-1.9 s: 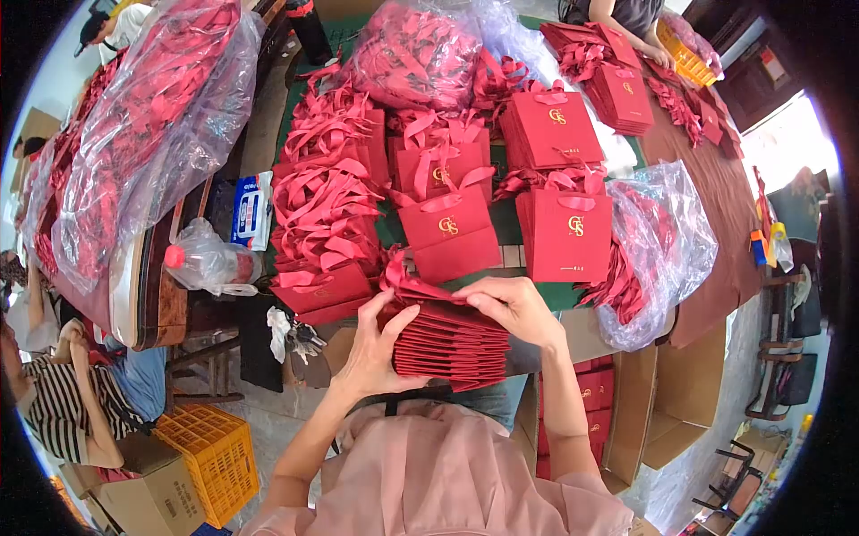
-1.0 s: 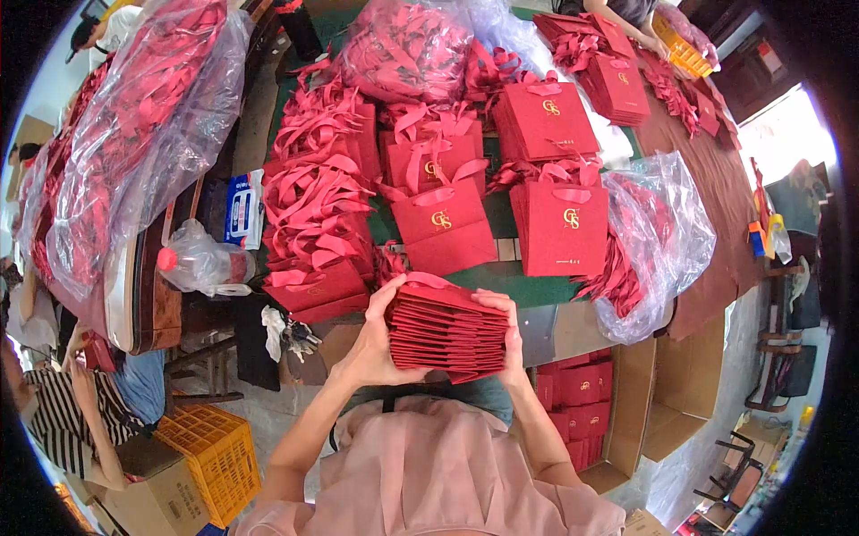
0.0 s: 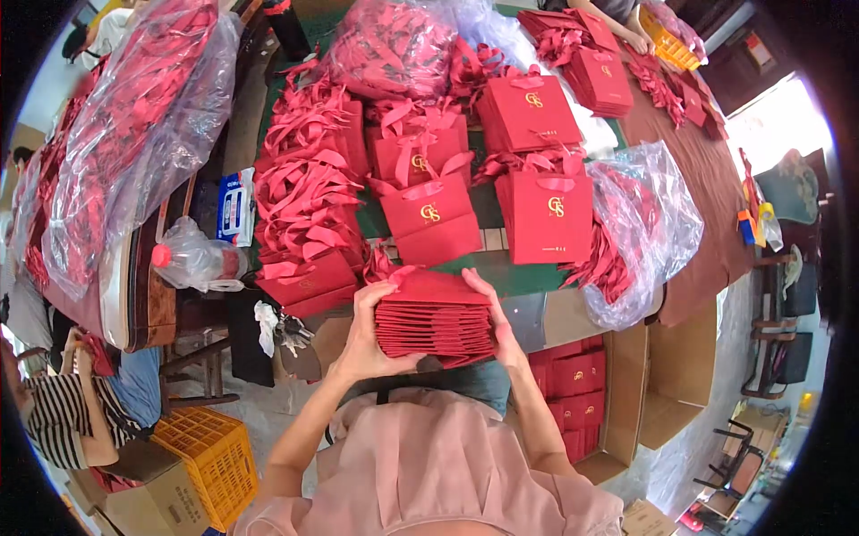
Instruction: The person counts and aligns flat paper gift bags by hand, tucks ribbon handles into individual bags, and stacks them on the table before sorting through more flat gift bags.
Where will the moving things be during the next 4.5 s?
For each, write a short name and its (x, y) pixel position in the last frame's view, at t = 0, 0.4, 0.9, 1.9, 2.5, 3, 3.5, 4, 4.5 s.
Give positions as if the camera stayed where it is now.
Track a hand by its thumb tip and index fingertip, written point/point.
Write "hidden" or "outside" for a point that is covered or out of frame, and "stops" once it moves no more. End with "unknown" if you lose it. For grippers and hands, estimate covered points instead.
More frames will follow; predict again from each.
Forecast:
stack of red gift bags: (434, 319) (434, 317) (448, 318) (435, 369) (450, 339) (480, 358) (482, 354) stops
bundle of red gift bags with ribbon handles: (431, 218) (431, 218) (431, 218) (431, 218) (431, 218) (431, 218) (428, 183) (421, 171) (433, 167)
left hand: (420, 350)/(392, 287) (415, 338)/(396, 290) (417, 353)/(375, 285) (420, 360)/(393, 331) (436, 325)/(417, 298) (427, 259)/(377, 226) (419, 220)/(391, 187) (423, 188)/(363, 174) (438, 180)/(373, 171)
right hand: (504, 335)/(468, 276) (451, 339)/(465, 299) (483, 334)/(493, 315) (461, 355)/(473, 324) (479, 339)/(470, 320) (511, 357)/(505, 332) (508, 357)/(503, 334) stops

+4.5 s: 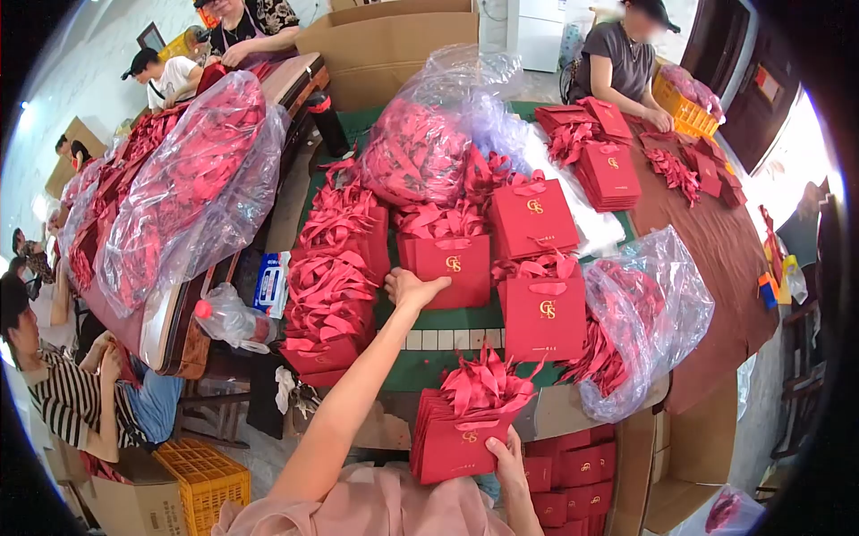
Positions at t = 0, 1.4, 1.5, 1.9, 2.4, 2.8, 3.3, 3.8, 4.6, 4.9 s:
stack of red gift bags: (464, 435) (425, 283) (434, 273) (449, 249) (444, 243) (440, 251) stops
bundle of red gift bags with ribbon handles: (446, 269) (308, 317) (317, 322) (359, 362) (381, 387) (413, 395) (415, 396) (405, 408) (411, 408) (413, 408)
left hand: (447, 282)/(393, 269) (283, 326)/(290, 297) (288, 335)/(293, 306) (329, 371)/(329, 342) (357, 393)/(357, 365) (392, 404)/(387, 375) (410, 435)/(399, 411) (404, 428)/(359, 380) (393, 442)/(374, 421) (400, 441)/(381, 428)
right hand: (487, 441)/(486, 420) (444, 276)/(447, 273) (450, 267)/(448, 268) (463, 243)/(463, 247) (470, 249)/(491, 226) (460, 433)/(480, 369) (445, 433)/(452, 405) (433, 446)/(444, 414) (433, 446)/(458, 410) (432, 447)/(456, 409)

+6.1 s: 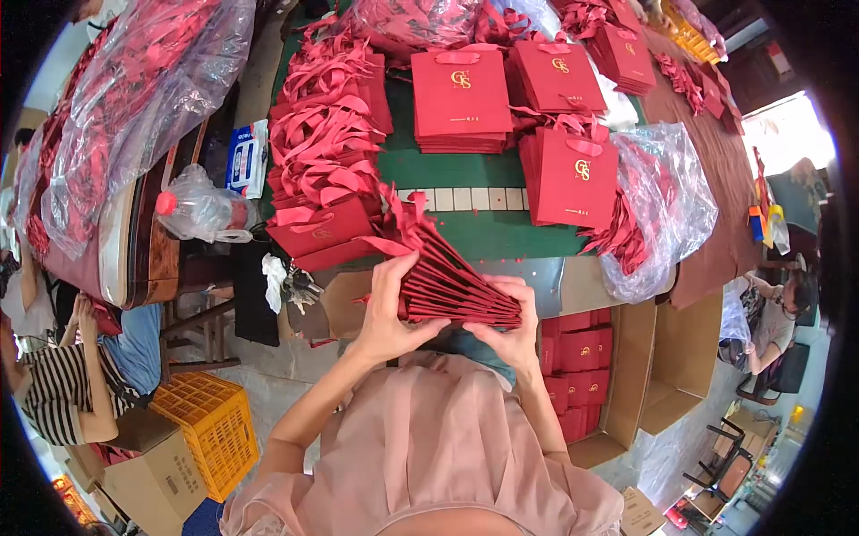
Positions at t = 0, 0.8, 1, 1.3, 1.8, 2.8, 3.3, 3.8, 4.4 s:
bundle of red gift bags with ribbon handles: (447, 284) (453, 288) (450, 293) (450, 295) (446, 299) (436, 295) (435, 294) (434, 290) (439, 299)
left hand: (443, 322)/(416, 253) (407, 273)/(420, 235) (398, 278)/(405, 251) (403, 297)/(406, 275) (404, 289)/(419, 285) (364, 306)/(359, 297) (391, 329)/(379, 328) (398, 342)/(352, 277) (426, 342)/(398, 259)
right hand: (462, 330)/(494, 284) (460, 325)/(497, 282) (459, 331)/(492, 289) (459, 333)/(493, 286) (458, 338)/(489, 292) (459, 330)/(489, 288) (459, 329)/(491, 288) (461, 324)/(492, 286) (452, 336)/(480, 298)

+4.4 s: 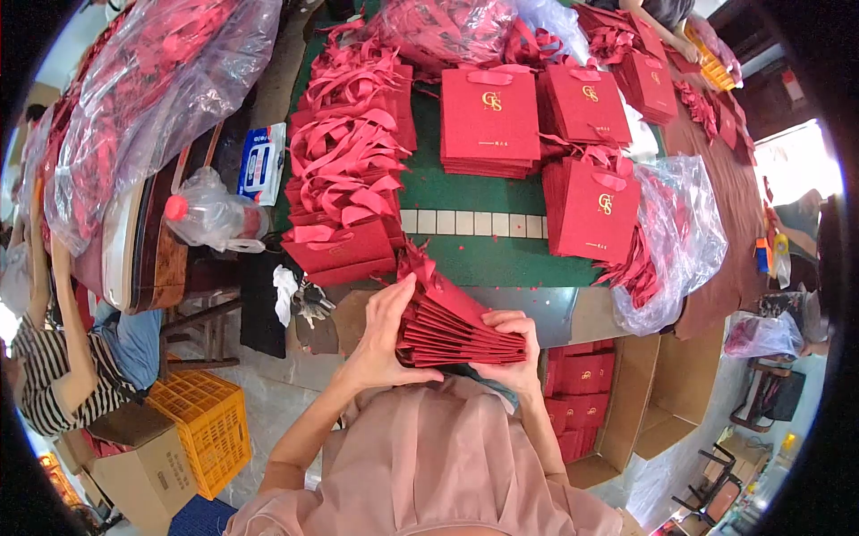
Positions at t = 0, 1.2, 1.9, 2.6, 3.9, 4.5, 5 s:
bundle of red gift bags with ribbon handles: (456, 328) (456, 331) (453, 330) (463, 326) (441, 331) (414, 347) (402, 351)
a few red gift bags: (341, 251) (341, 251) (341, 251) (341, 251) (341, 251) (341, 251) (347, 272)
left hand: (440, 370)/(419, 287) (439, 370)/(412, 293) (366, 324)/(364, 317) (438, 352)/(423, 286) unknown
right hand: (466, 364)/(497, 329) (459, 378)/(490, 320) (458, 373)/(491, 318) (455, 361)/(488, 314) (474, 358)/(500, 331) (454, 378)/(477, 336) (392, 291)/(401, 276)

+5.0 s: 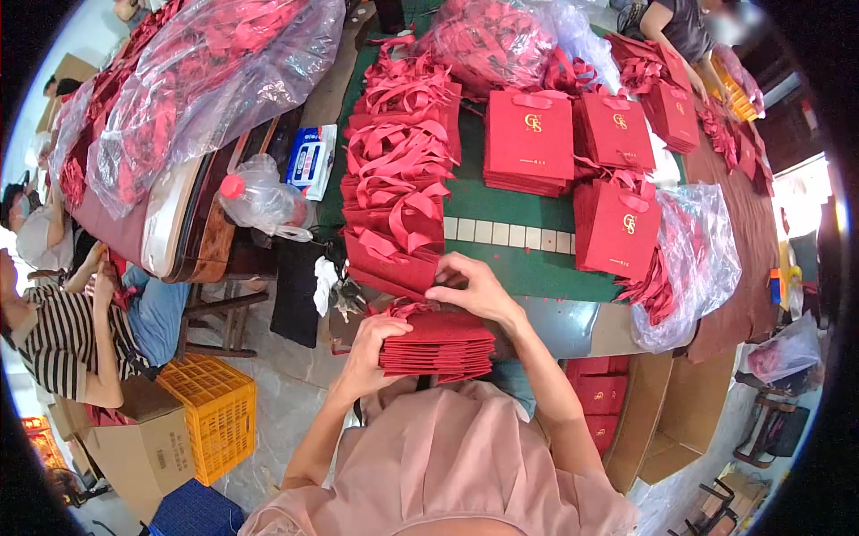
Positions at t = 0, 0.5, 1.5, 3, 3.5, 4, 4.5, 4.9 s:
bundle of red gift bags with ribbon handles: (436, 346) (437, 343) (435, 330) (433, 328) (434, 327) (435, 329) stops
a few red gift bags: (392, 267) (421, 267) hidden hidden hidden hidden hidden hidden
a few red gift bags: hidden (389, 227) (389, 227) (391, 226) (386, 230) (408, 231) (410, 263) (401, 276)
left hand: (414, 365)/(403, 332) (411, 367)/(403, 332) (413, 361)/(397, 304) (415, 362)/(400, 312) stops
right hand: (432, 289)/(441, 276) (471, 271)/(469, 261) (445, 278)/(439, 273) (429, 245)/(440, 236) (421, 238)/(433, 218) (438, 226)/(444, 219) (446, 258)/(441, 243) (435, 288)/(422, 274)

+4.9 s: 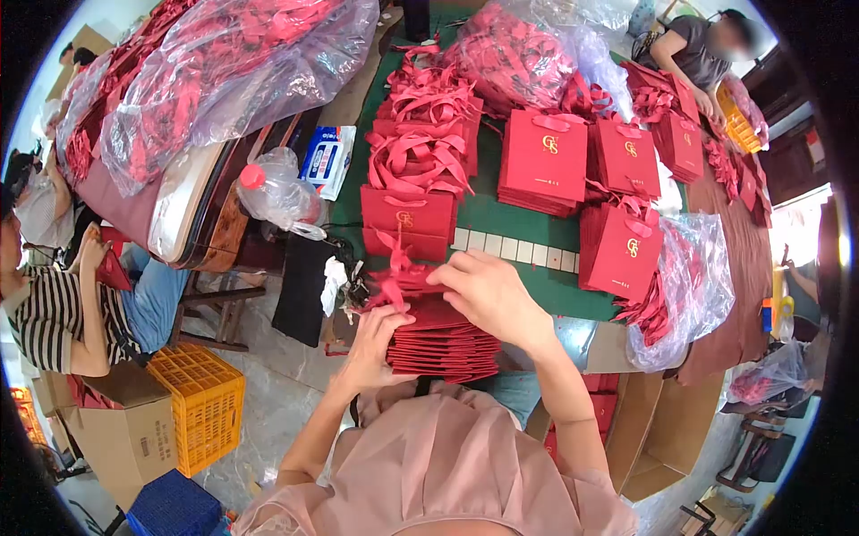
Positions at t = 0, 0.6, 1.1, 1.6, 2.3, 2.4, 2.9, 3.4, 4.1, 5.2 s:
bundle of red gift bags with ribbon handles: (442, 342) (444, 340) (444, 333) (445, 322) (490, 324) stops
left hand: (417, 373)/(412, 318) (420, 367)/(409, 305) (426, 364)/(397, 288) (424, 356)/(398, 278) (466, 352)/(455, 285) (466, 354)/(457, 279) (463, 360)/(450, 273) (464, 363)/(452, 276) stops
right hand: (450, 296)/(440, 281) (462, 310)/(446, 289) (453, 316)/(441, 296) (505, 296)/(474, 283) (563, 306)/(514, 304) (559, 306)/(514, 301) (551, 321)/(531, 283) (551, 318)/(528, 283) (532, 366)/(539, 357) (551, 340)/(546, 321)

